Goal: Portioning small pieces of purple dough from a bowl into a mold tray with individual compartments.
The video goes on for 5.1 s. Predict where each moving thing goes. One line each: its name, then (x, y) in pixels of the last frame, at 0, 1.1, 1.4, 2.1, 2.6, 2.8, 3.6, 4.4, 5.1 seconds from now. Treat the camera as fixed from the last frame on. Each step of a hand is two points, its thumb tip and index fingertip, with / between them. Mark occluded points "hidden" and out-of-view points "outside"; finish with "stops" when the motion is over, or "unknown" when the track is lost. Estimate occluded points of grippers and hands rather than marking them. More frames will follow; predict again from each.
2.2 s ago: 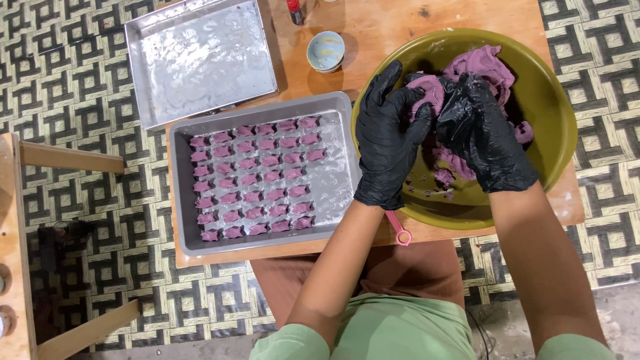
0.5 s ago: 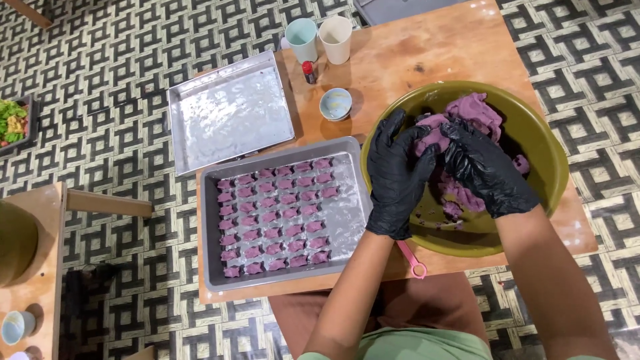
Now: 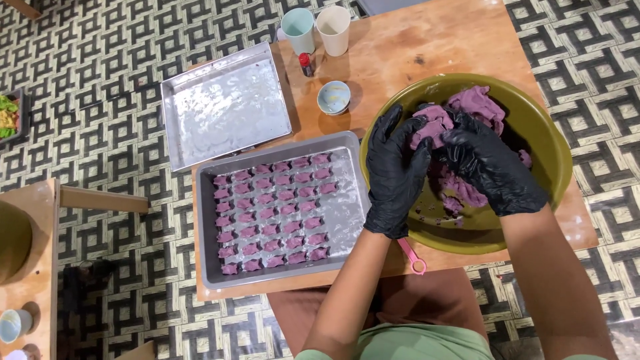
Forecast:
small metal cookie cutter: (418, 130) (419, 132) (420, 134) (419, 139) (399, 134) (403, 133) (292, 212) (311, 211) (312, 211)
handful of purple dough: (432, 126) (431, 126) (429, 128) (427, 130) (559, 92) (520, 133) hidden hidden hidden
small cut purple dough piece: hidden hidden hidden (421, 138) (400, 132) (404, 131) (293, 209) (314, 209) (314, 210)
left hand: (431, 141)/(418, 116) (428, 135)/(415, 117) (434, 139)/(413, 116) (432, 146)/(411, 123) (397, 139)/(390, 123) (405, 139)/(393, 123) (298, 214)/(285, 202) (319, 216)/(306, 200) (314, 215)/(309, 203)
right hand: (437, 124)/(439, 122) (428, 130)/(428, 111) (443, 123)/(442, 104) (479, 101)/(485, 75) (571, 118)/(600, 79) (507, 167)/(527, 134) (468, 203)/(469, 193) (317, 215)/(313, 201) (320, 213)/(312, 199)

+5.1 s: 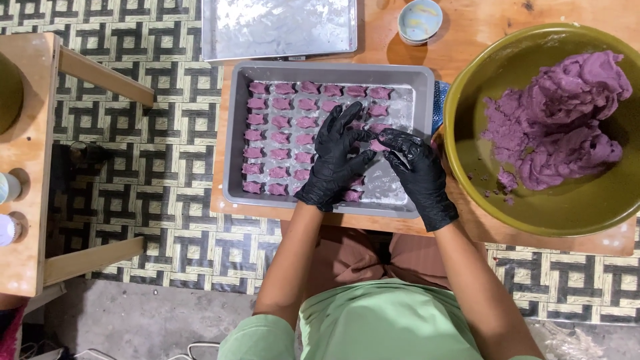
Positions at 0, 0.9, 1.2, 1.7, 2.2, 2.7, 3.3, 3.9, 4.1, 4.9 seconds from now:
small metal cookie cutter: (376, 146) (371, 140) (371, 141) (375, 142) (375, 145) (337, 121) (332, 117) stops
left hand: (377, 151)/(375, 137) (372, 146)/(369, 132) (375, 138)/(368, 112) (372, 152)/(371, 135) (381, 158)/(374, 135) (352, 128)/(338, 114) (341, 123)/(330, 108) (344, 119)/(329, 105) (344, 118)/(328, 104) (343, 122)/(331, 108)
right hand: (383, 151)/(382, 133) (383, 145)/(377, 136) (374, 140)/(376, 132) (385, 147)/(381, 136) (381, 150)/(381, 133) (386, 156)/(399, 130) (380, 161)/(395, 137) (380, 158)/(376, 140) (384, 157)/(381, 137) (391, 178)/(389, 143)

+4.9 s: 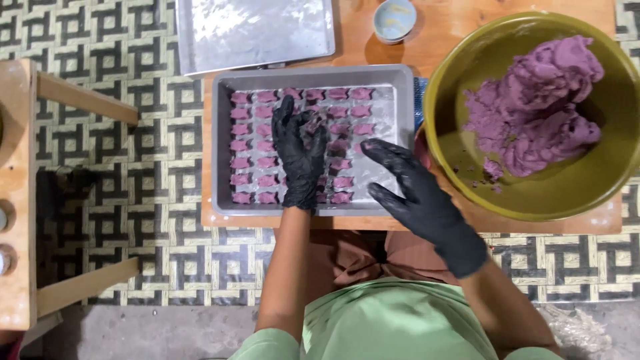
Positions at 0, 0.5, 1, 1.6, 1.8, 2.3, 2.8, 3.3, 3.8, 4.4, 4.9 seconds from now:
handful of purple dough: hidden hidden hidden hidden hidden hidden hidden hidden hidden (448, 127) (473, 117)
left hand: (324, 126)/(311, 114) (325, 125)/(311, 109) (334, 125)/(317, 112) (333, 123)/(320, 110) (335, 123)/(321, 110) (337, 125)/(322, 111) (336, 126)/(319, 112) (339, 129)/(321, 115) (338, 128)/(321, 114) (334, 128)/(320, 113) (331, 127)/(317, 113)
right hand: (374, 178)/(369, 144) (497, 115)/(503, 119) (468, 138)/(488, 110) (465, 137)/(484, 102) (469, 142)/(482, 113) (463, 152)/(455, 139) (493, 104)/(491, 91) (468, 128)/(468, 99) (451, 147)/(443, 131) (443, 139)/(443, 122) (470, 119)/(480, 80)

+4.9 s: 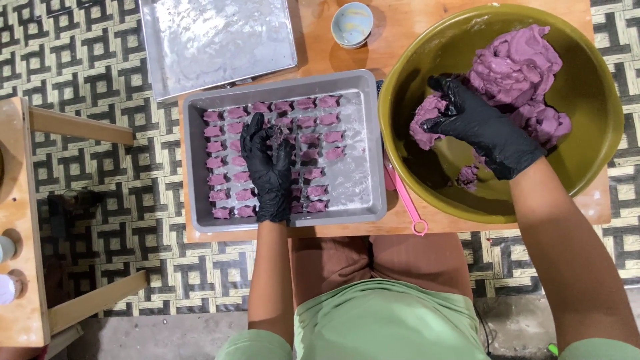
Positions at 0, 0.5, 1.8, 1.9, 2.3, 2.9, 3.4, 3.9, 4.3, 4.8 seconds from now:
handful of purple dough: (428, 121) (432, 120) (451, 134) (456, 146) (443, 181) (489, 101) (502, 99) (453, 89) (458, 87) (467, 84)
right hand: (423, 124)/(434, 82) (424, 126)/(429, 102) (443, 147)/(442, 140) (448, 155)/(451, 148) (451, 194)/(436, 160) (485, 102)/(463, 86) (510, 67)/(499, 77) (438, 105)/(443, 76) (424, 107)/(422, 91) (424, 127)/(425, 114)

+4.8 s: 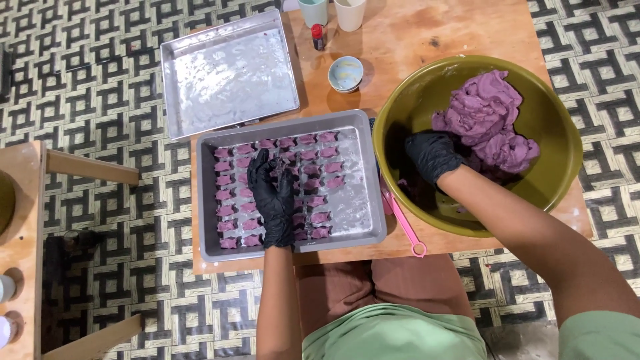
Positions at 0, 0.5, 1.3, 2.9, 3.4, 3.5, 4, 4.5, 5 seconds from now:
handful of purple dough: (444, 113) (452, 108) (472, 114) (463, 108) (479, 115) (483, 116) (464, 104) (496, 121) (510, 101)
right hand: (413, 155)/(412, 143) (440, 139)/(439, 141) (475, 96)/(472, 97) (475, 90)/(455, 94) (483, 94)/(475, 86) (503, 97)/(495, 97) (483, 93)/(498, 87) (520, 78)/(494, 74) (542, 74)/(508, 71)

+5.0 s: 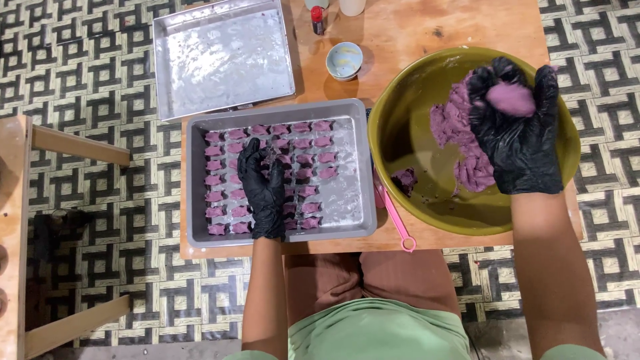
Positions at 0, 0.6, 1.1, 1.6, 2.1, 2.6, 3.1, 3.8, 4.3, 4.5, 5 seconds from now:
small metal cookie cutter: (269, 155) (269, 153) (269, 153) (269, 154) (269, 152) (269, 153) (268, 153) (271, 154) (315, 154) (408, 166) (432, 162)
handful of purple dough: (511, 99) (459, 100) (487, 112) (464, 99) (460, 104) (459, 104) (462, 103) (462, 102) (474, 125) (443, 151) (447, 152)
left hand: (279, 161)/(267, 152) (278, 159)/(266, 151) (278, 159)/(266, 151) (272, 160)/(259, 144) (273, 159)/(261, 145) (272, 159)/(260, 144) (272, 159)/(261, 145) (273, 160)/(260, 145) (320, 169)/(306, 151) (416, 177)/(405, 150) (437, 167)/(430, 139)
right hand: (546, 72)/(511, 67) (527, 76)/(501, 86) (511, 77)/(485, 86) (463, 103)/(457, 83) (459, 101)/(449, 95) (449, 111)/(446, 92) (459, 100)/(451, 96) (477, 90)/(460, 85) (512, 110)/(492, 87) (482, 138)/(462, 118) (468, 151)/(447, 135)

